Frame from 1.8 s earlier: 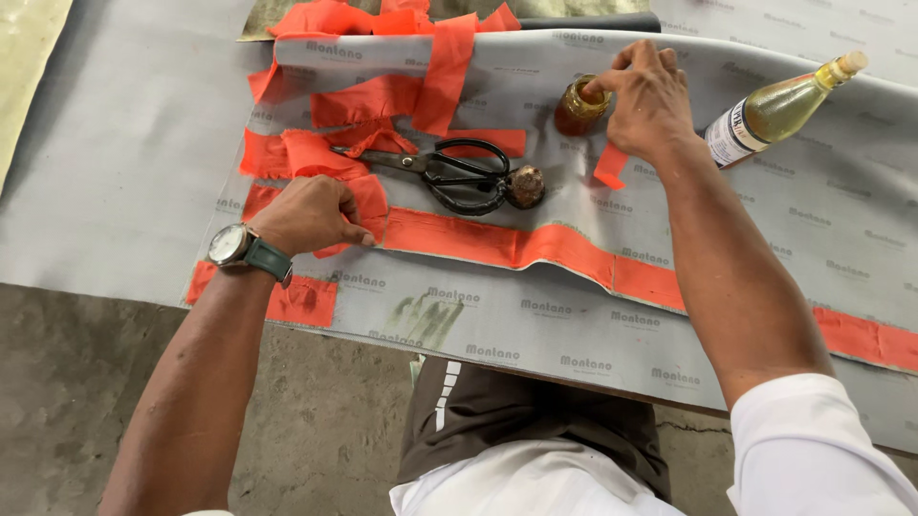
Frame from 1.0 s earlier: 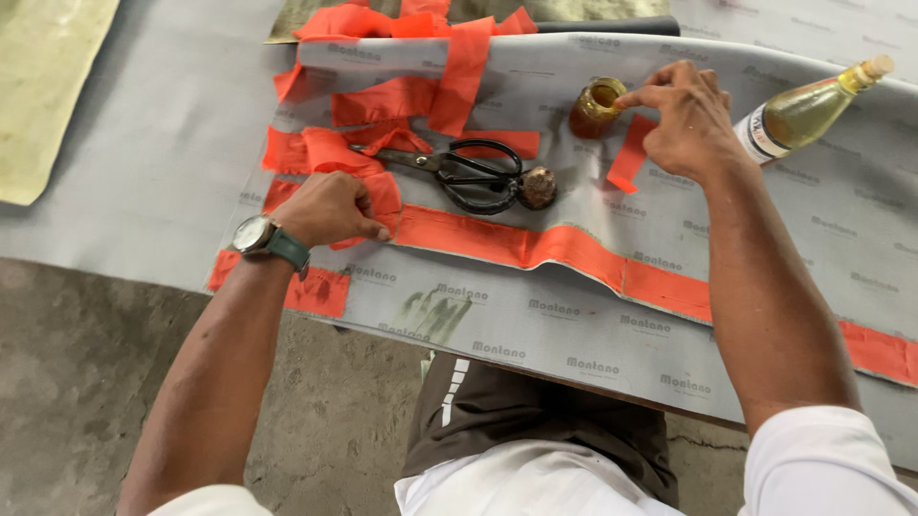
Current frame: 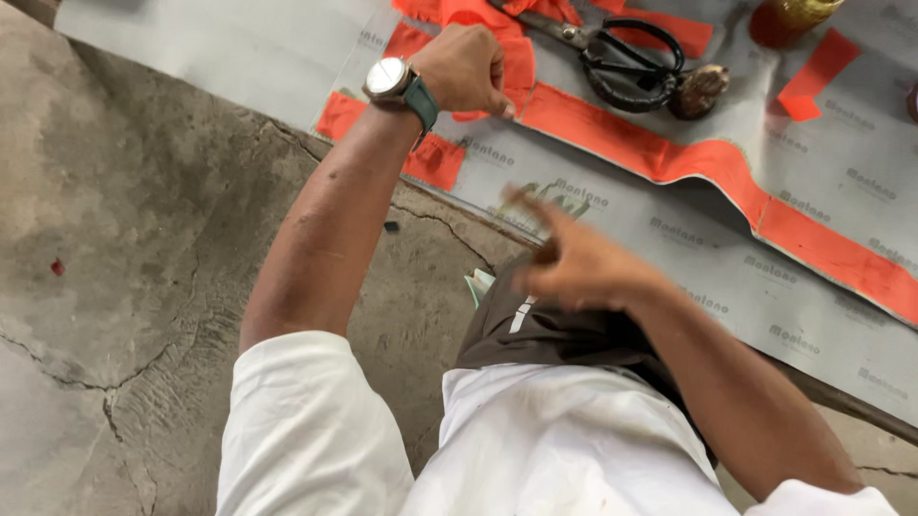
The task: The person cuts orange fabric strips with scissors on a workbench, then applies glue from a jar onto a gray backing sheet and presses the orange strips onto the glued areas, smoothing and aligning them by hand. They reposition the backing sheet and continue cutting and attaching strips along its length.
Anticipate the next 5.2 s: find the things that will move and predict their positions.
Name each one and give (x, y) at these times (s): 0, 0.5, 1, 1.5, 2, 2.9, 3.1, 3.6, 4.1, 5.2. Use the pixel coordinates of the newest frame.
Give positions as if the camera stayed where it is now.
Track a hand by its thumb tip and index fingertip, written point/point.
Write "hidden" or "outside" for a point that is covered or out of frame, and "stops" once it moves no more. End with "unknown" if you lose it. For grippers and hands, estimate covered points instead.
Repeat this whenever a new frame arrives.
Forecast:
right hand: (523, 294)/(511, 197) (522, 266)/(486, 178) (526, 230)/(464, 171) (540, 206)/(477, 189) (742, 157)/(727, 136) (810, 28)/outside (738, 65)/(723, 18) (517, 226)/(479, 192) (545, 245)/(511, 200) (828, 39)/(792, 3)

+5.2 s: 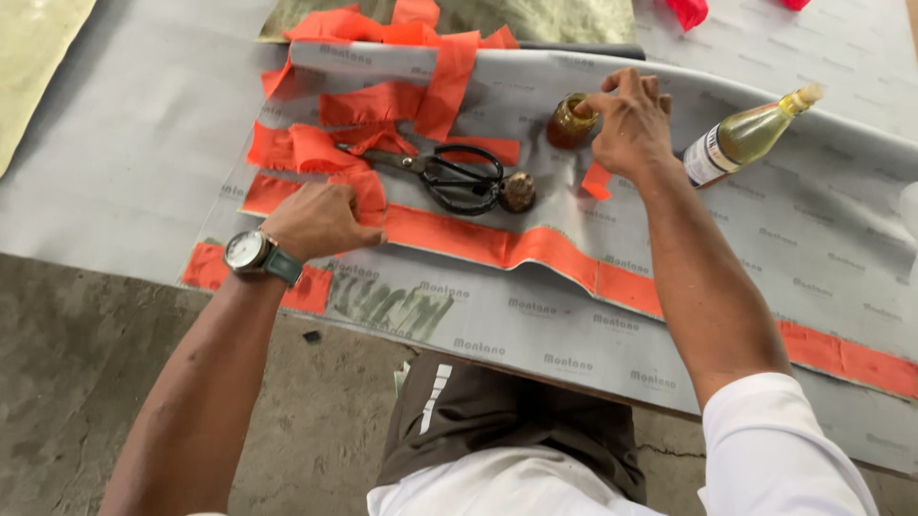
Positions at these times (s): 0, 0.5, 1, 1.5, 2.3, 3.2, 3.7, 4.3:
left hand: (377, 239)/(342, 225) (369, 242)/(343, 221) (364, 238)/(348, 206) (370, 225)/(350, 202) (370, 239)/(350, 205) stops
right hand: (612, 139)/(579, 117) (630, 144)/(590, 106) (625, 137)/(584, 92) (547, 190)/(503, 183) (521, 309)/(475, 316) (414, 394)/(402, 305) (397, 350)/(351, 273) (401, 314)/(341, 301)

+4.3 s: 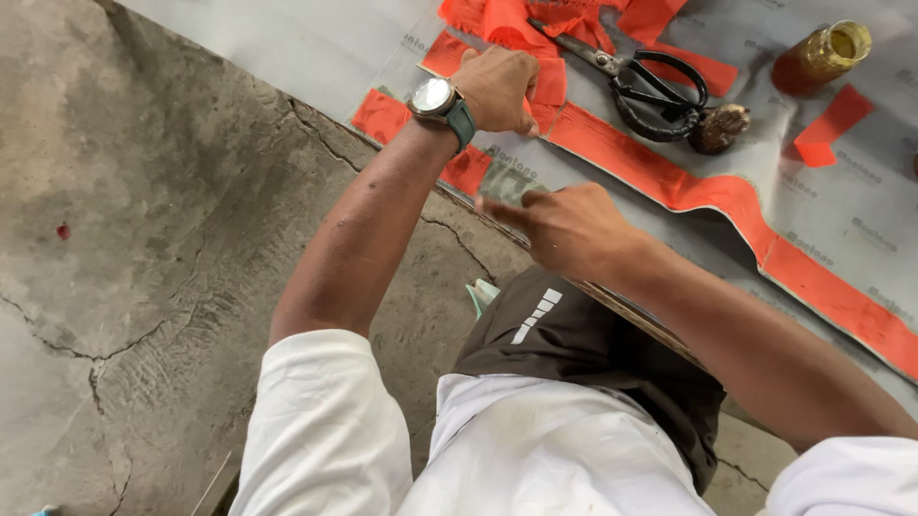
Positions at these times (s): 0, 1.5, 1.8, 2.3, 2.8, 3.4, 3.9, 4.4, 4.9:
short orange fabric strip: (549, 83) (630, 171) (658, 141) (698, 160) (581, 147) (569, 140) (604, 144) (579, 161) (576, 177)
left hand: (528, 137)/(522, 98) (607, 162)/(612, 135) (669, 481)/(752, 439) (666, 152)/(656, 137) (562, 139)/(550, 126) (546, 136)/(532, 120) (577, 155)/(570, 123) (527, 138)/(522, 96) (524, 140)/(512, 96)
right hand: (545, 224)/(488, 193) (616, 167)/(618, 55) (626, 174)/(662, 83) (740, 164)/(837, 23) (848, 91)/(813, 59) (872, 123)/(847, 79) (633, 170)/(635, 63) (629, 193)/(652, 123) (652, 232)/(694, 157)

